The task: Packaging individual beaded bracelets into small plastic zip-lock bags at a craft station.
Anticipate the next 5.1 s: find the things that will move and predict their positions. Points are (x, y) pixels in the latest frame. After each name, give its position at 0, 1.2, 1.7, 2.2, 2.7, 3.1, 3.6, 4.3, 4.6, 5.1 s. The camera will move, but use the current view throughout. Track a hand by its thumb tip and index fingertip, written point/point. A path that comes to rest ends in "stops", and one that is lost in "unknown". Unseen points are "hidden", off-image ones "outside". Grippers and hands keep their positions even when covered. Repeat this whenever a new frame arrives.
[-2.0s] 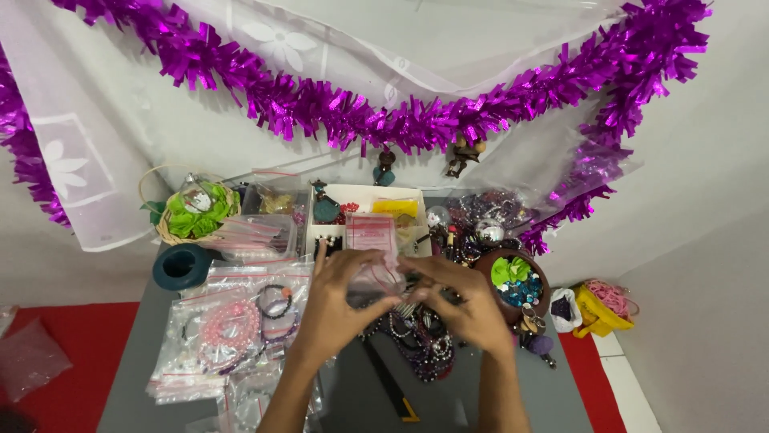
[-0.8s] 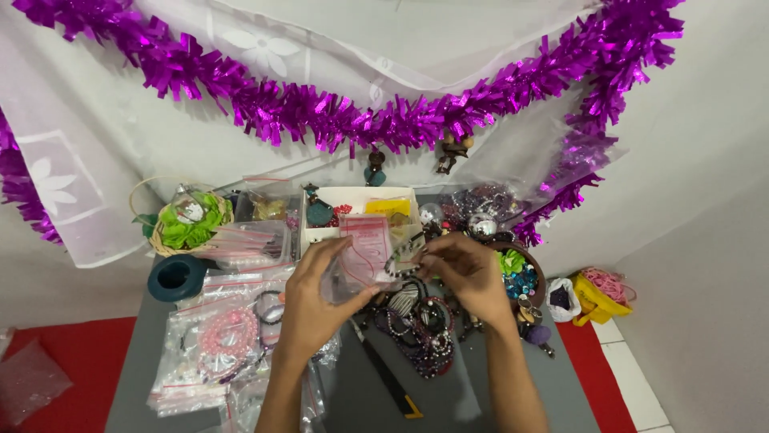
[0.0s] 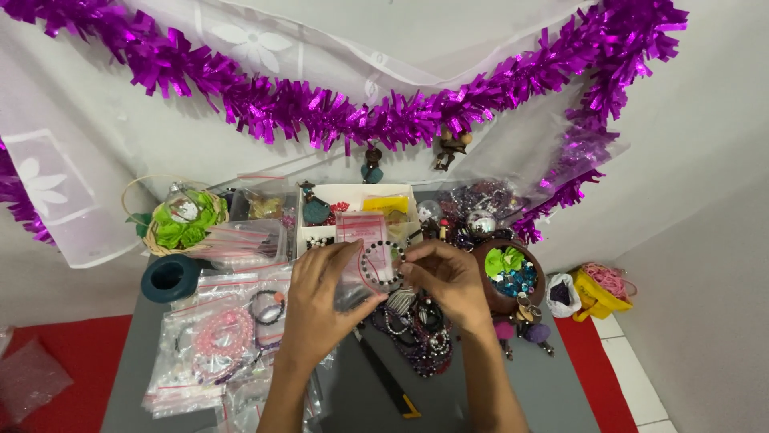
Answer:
small clear zip-lock bag: (358, 277) (358, 272) (361, 277) (368, 281) (367, 285) (371, 291) (379, 308) (378, 301) (379, 299) (369, 245)
black and white beaded bracelet: (382, 265) (372, 258) (370, 268) (379, 272) (376, 278) (376, 280) (382, 290) (377, 300) (379, 303) (375, 263)
left hand: (387, 295)/(359, 244) (388, 282)/(352, 239) (386, 293)/(363, 246) (391, 298)/(371, 249) (391, 302)/(375, 253) (400, 324)/(377, 248) (367, 290)/(372, 285) (371, 274)/(371, 269) (371, 277)/(372, 270) (369, 262)/(368, 245)
right hand: (402, 269)/(407, 262) (389, 266)/(396, 265) (382, 269)/(381, 275) (391, 267)/(383, 273) (392, 281)/(387, 291) (392, 280)/(386, 277) (402, 258)/(385, 261) (400, 264)/(396, 273) (396, 259)/(389, 270) (400, 261)/(397, 252)

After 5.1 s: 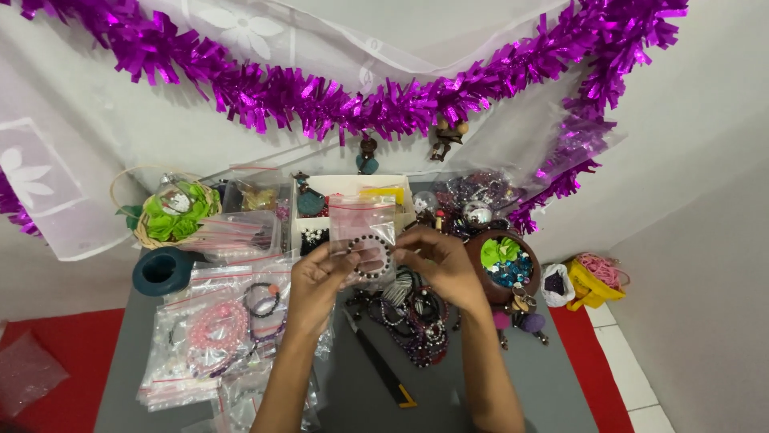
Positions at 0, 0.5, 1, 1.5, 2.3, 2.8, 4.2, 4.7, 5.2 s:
small clear zip-lock bag: (363, 238) (364, 240) (370, 243) (384, 257) (386, 262) (379, 271) (366, 271) stops
black and white beaded bracelet: (369, 256) (372, 255) (376, 256) (390, 272) (390, 275) (387, 276) (369, 277) stops
left hand: (363, 255)/(362, 238) (352, 248)/(354, 238) (357, 247)/(361, 237) (373, 260)/(372, 252) (371, 265)/(370, 252) (351, 250)/(352, 245) (350, 254)/(349, 256) (359, 260)/(356, 259) (359, 260)/(356, 259)
right hand: (394, 254)/(392, 245) (394, 250)/(392, 245) (394, 245)/(393, 239) (417, 221)/(412, 227) (410, 228)/(411, 233) (387, 243)/(390, 241) (380, 250)/(380, 249) (376, 260)/(380, 255) (374, 263)/(379, 251)

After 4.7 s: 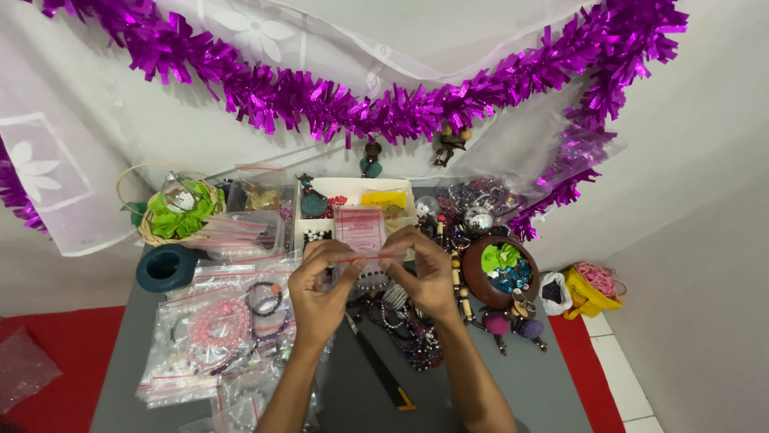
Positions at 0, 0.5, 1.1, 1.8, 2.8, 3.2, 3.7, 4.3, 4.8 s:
small clear zip-lock bag: (371, 272) (371, 272) (371, 273) (368, 248) (364, 283) (363, 276) (382, 263) (368, 237) (372, 239)
black and white beaded bracelet: (373, 278) (372, 277) (372, 280) hidden (364, 292) (362, 282) (377, 279) (366, 253) (371, 253)
left hand: (363, 259)/(360, 258) (363, 259)/(360, 258) (349, 257)/(351, 261) (376, 271)/(366, 233) (352, 269)/(349, 270) (338, 267)/(342, 260) (354, 286)/(363, 267) (339, 264)/(346, 249) (341, 262)/(347, 246)
right hand: (379, 259)/(383, 255) (377, 262)/(383, 251) (391, 255)/(398, 256) (375, 268)/(370, 247) (376, 271)/(381, 267) (392, 265)/(384, 257) (426, 237)/(412, 224) (379, 261)/(387, 238) (382, 259)/(388, 243)

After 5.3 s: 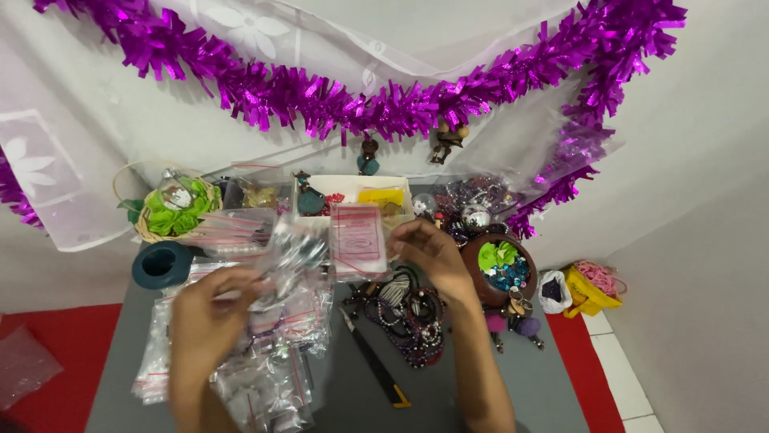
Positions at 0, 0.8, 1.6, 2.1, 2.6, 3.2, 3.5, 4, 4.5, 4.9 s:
small clear zip-lock bag: (292, 259) (233, 298) stops
black and white beaded bracelet: (300, 255) (235, 307) stops
left hand: (263, 287)/(258, 276) (230, 283)/(207, 269) (362, 267)/(362, 256) (352, 268)/(356, 259) (344, 274)/(342, 250) (325, 252)/(305, 227) (323, 256)/(319, 262) (384, 292)/(358, 225) (373, 282)/(357, 237) (377, 283)/(360, 231)
right hand: (396, 248)/(395, 239) (359, 275)/(364, 265) (363, 274)/(365, 269) (365, 272)/(366, 274) (365, 258)/(352, 268) (377, 268)/(378, 238) (384, 266)/(391, 235) (372, 277)/(373, 247) (376, 266)/(363, 257) (358, 278)/(369, 247)

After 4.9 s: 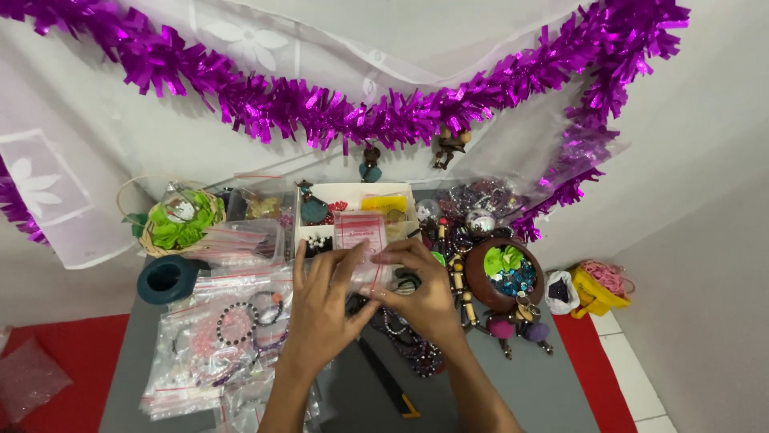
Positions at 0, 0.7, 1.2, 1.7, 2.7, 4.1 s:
small clear zip-lock bag: (361, 272) (356, 277) (352, 269) (350, 280) (344, 294) (345, 295)
dark purple beaded bracelet: hidden hidden hidden (409, 296) (392, 357) (392, 357)
dark red beaded bracelet: hidden hidden hidden (427, 319) (428, 315) (386, 343)
left hand: (382, 294)/(364, 242) (372, 287)/(356, 254) (367, 291)/(343, 235) (369, 295)/(346, 237) (357, 312)/(343, 263) (362, 321)/(346, 267)
right hand: (363, 290)/(373, 258) (377, 277)/(371, 273) (391, 319)/(404, 306) (430, 288)/(425, 290) (434, 305)/(436, 299) (424, 284)/(413, 272)

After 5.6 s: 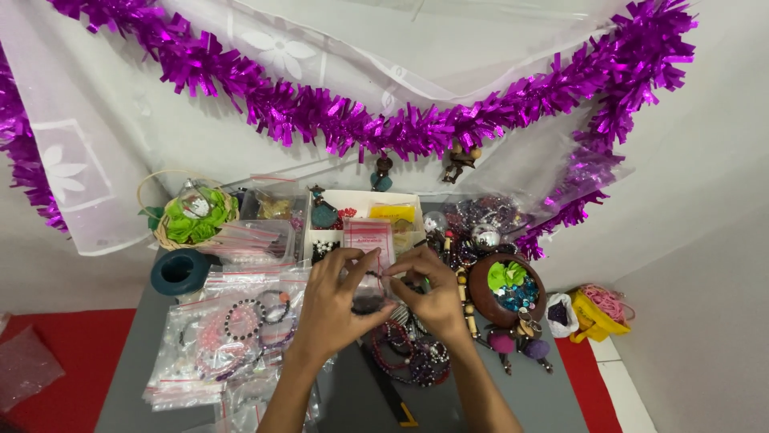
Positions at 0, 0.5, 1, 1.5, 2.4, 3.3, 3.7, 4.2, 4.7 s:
small clear zip-lock bag: (368, 290) (369, 288) (380, 292) (381, 295) (387, 293) (383, 294) (382, 294) (383, 291) (368, 292)
black bracelet: (369, 292) (375, 296) (386, 296) (385, 301) (396, 295) (383, 297) (382, 296) (383, 291) (369, 299)
left hand: (396, 307)/(379, 251) (384, 291)/(372, 249) (373, 275)/(373, 273) (370, 277)/(372, 278) (372, 279)/(373, 275) (366, 273)/(367, 272) (361, 274)/(364, 271) (361, 273)/(364, 270) (339, 264)/(341, 258)
right hand: (391, 279)/(386, 273) (403, 282)/(394, 279) (401, 283)/(400, 254) (388, 280)/(389, 272) (381, 286)/(381, 269) (392, 277)/(395, 271) (399, 277)/(399, 269) (407, 271)/(408, 269) (393, 282)/(389, 269)

